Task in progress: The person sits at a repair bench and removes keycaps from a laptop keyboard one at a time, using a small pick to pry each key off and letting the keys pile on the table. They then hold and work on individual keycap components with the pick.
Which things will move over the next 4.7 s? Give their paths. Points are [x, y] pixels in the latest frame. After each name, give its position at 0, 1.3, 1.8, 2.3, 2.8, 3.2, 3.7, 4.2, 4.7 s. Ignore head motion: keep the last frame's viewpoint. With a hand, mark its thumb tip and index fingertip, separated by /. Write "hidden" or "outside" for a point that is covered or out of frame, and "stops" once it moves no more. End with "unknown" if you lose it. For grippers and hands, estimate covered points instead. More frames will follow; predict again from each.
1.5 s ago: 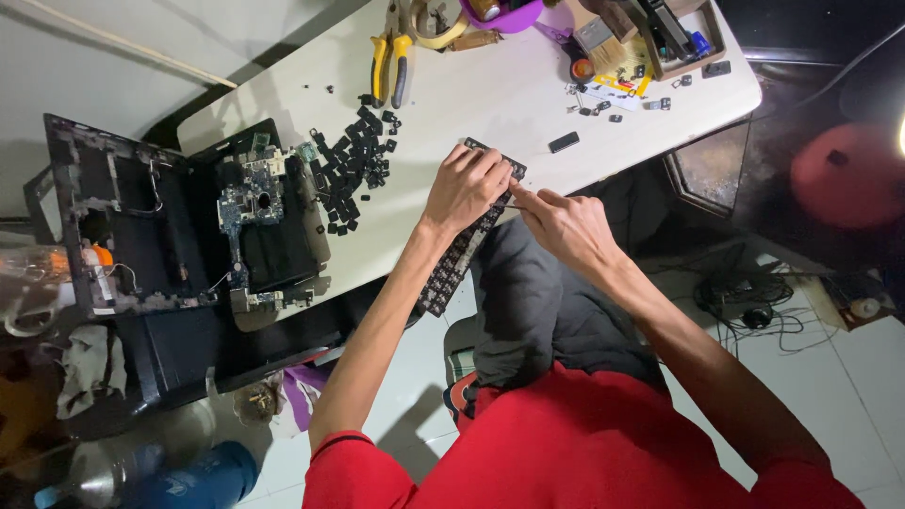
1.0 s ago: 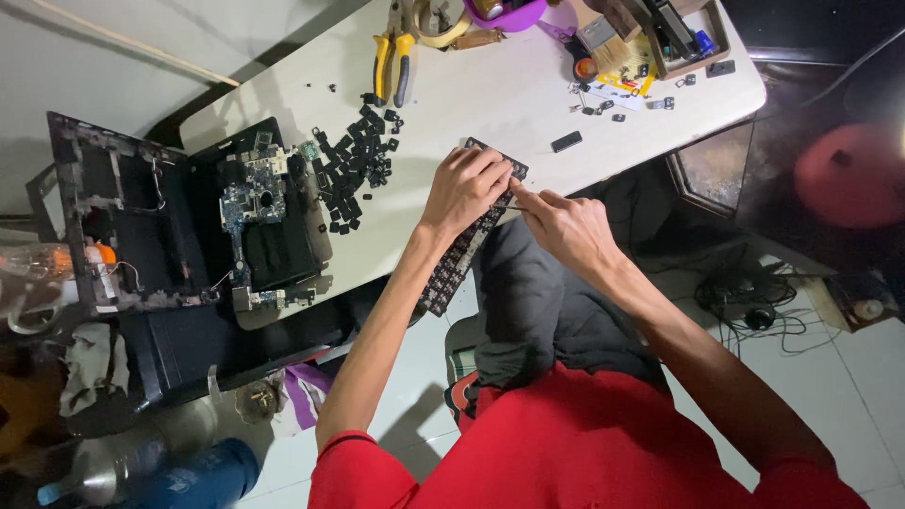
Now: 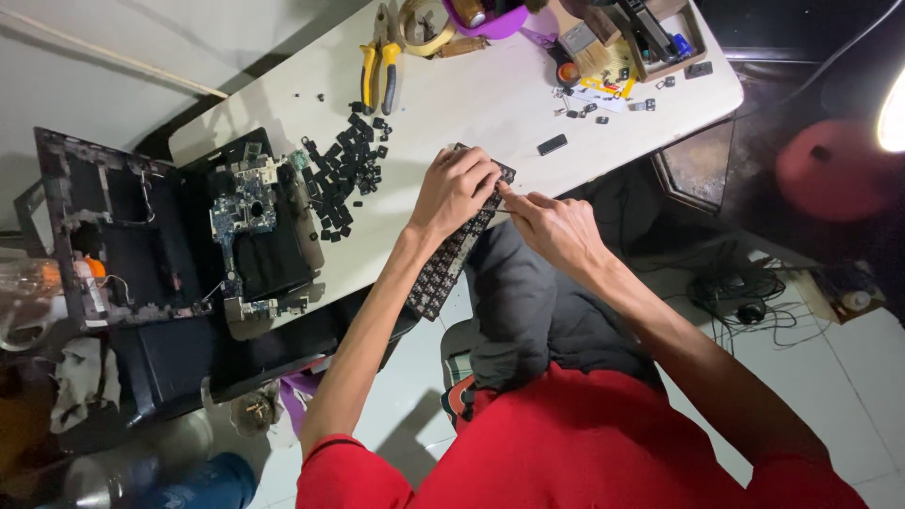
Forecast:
small orange-handled pick: [505, 206] [524, 181] [523, 182] [532, 183] [551, 188] [633, 145] [694, 146] [725, 132] [741, 116]
small keycap with hinge clip: hidden hidden hidden hidden [488, 158] [561, 145] [656, 138] [689, 116] [699, 102]
left hand: [498, 172]/[494, 174] [495, 176]/[490, 173] [489, 172]/[488, 173] [481, 170]/[483, 170] [486, 158]/[484, 158] [558, 151]/[556, 151] [653, 139]/[649, 138] [690, 115]/[686, 116] [700, 99]/[695, 102]
right hand: [513, 215]/[508, 198] [529, 190]/[528, 183] [524, 188]/[522, 184] [536, 192]/[533, 181] [558, 198]/[554, 188] [616, 161]/[616, 159] [665, 142]/[666, 139] [691, 125]/[696, 117] [703, 104]/[717, 92]

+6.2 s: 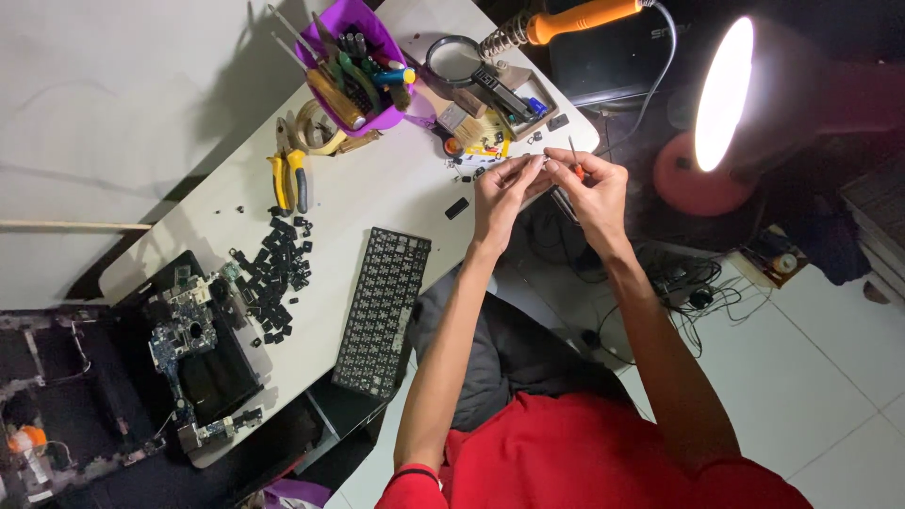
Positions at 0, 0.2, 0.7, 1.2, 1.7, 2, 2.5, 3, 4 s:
small orange-handled pick: [577, 165] [577, 166] [578, 162] [576, 163] [576, 160] [577, 161] [576, 161] [573, 155] [570, 146]
right hand: [546, 165]/[548, 152] [545, 164]/[549, 150] [546, 162]/[551, 151] [548, 163]/[550, 153] [549, 160]/[551, 151] [548, 162]/[551, 153] [546, 162]/[549, 156] [547, 164]/[552, 165] [550, 161]/[555, 169]

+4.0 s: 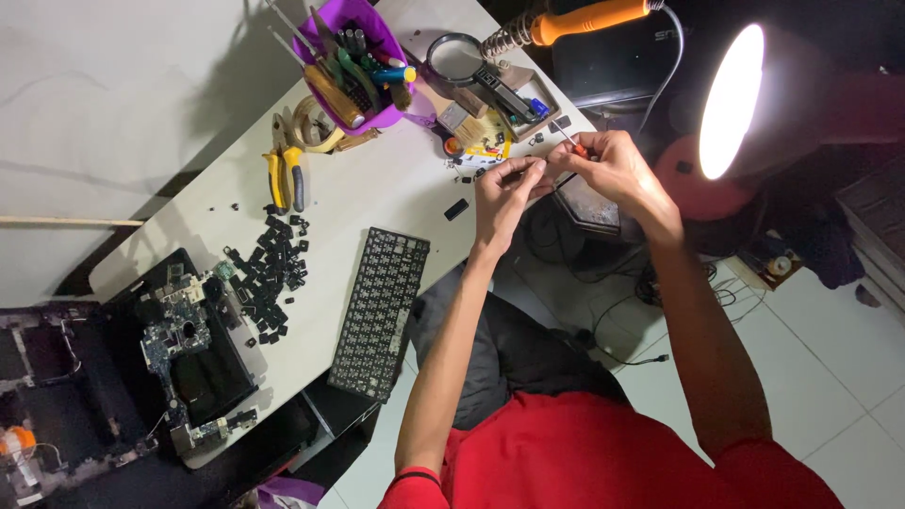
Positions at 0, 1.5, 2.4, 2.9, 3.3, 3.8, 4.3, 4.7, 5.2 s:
small orange-handled pick: [575, 146] [579, 154] [578, 149] [577, 154] [575, 153] [559, 172] [559, 173] stops
right hand: [555, 161]/[560, 168] [548, 159]/[551, 159] [560, 172]/[564, 175] [548, 162]/[550, 163] [559, 157]/[553, 162] [566, 181]/[551, 164] [564, 183]/[549, 164] stops

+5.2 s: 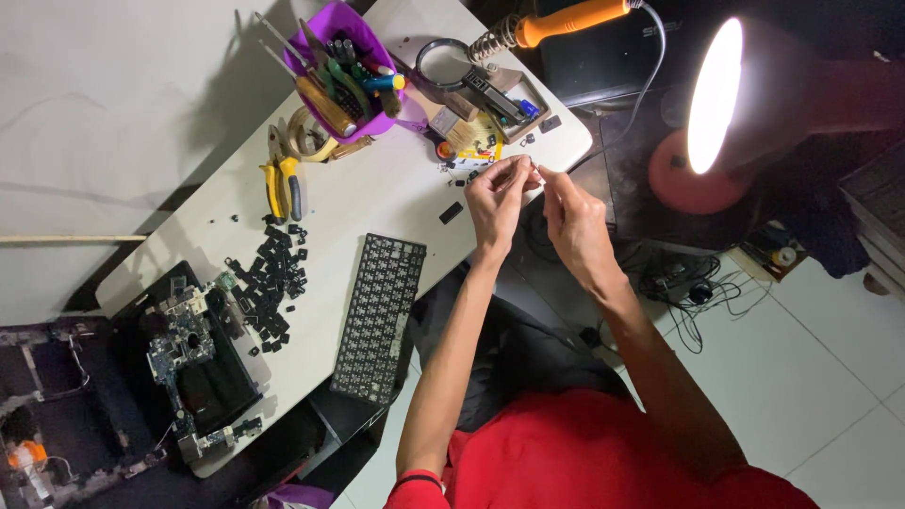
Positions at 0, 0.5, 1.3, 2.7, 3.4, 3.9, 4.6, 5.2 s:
small orange-handled pick: [543, 180] [539, 181] [565, 167] [575, 160] [570, 168] [567, 167] [562, 169] [560, 174]
right hand: [548, 188]/[533, 171] [545, 192]/[537, 175] [537, 164]/[537, 171] [549, 165]/[553, 169] [541, 174]/[543, 166] [540, 171]/[541, 162] [540, 172]/[543, 170] [556, 177]/[547, 166]

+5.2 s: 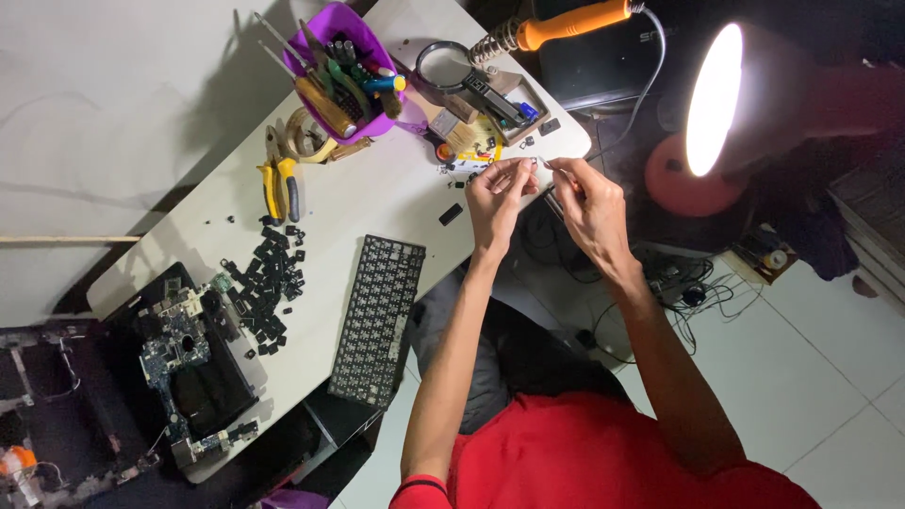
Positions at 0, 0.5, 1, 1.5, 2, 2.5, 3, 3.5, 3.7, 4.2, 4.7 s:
left hand: [529, 163]/[528, 162] [532, 164]/[532, 163] [532, 165]/[532, 164] [532, 167]/[532, 163] [533, 170]/[533, 165] [534, 170]/[534, 165] [533, 172]/[535, 169] [539, 176]/[543, 173] [542, 177]/[544, 175] [535, 175]/[540, 174] [534, 174]/[538, 173]
right hand: [558, 177]/[549, 165] [556, 176]/[548, 170] [550, 174]/[548, 174] [548, 176]/[546, 170] [545, 170]/[546, 170] [544, 171]/[548, 169] [542, 174]/[545, 176] [554, 179]/[560, 185] [558, 183]/[557, 183] [548, 182]/[547, 173] [547, 176]/[547, 178]

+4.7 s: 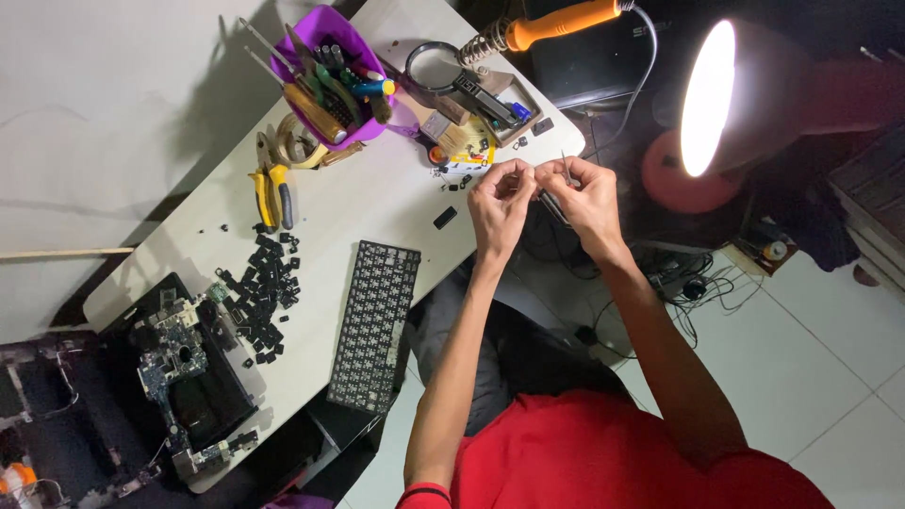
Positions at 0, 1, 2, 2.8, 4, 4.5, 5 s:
small orange-handled pick: [568, 173] [569, 168] [567, 163] [558, 177] [550, 181] [545, 183] [541, 183]

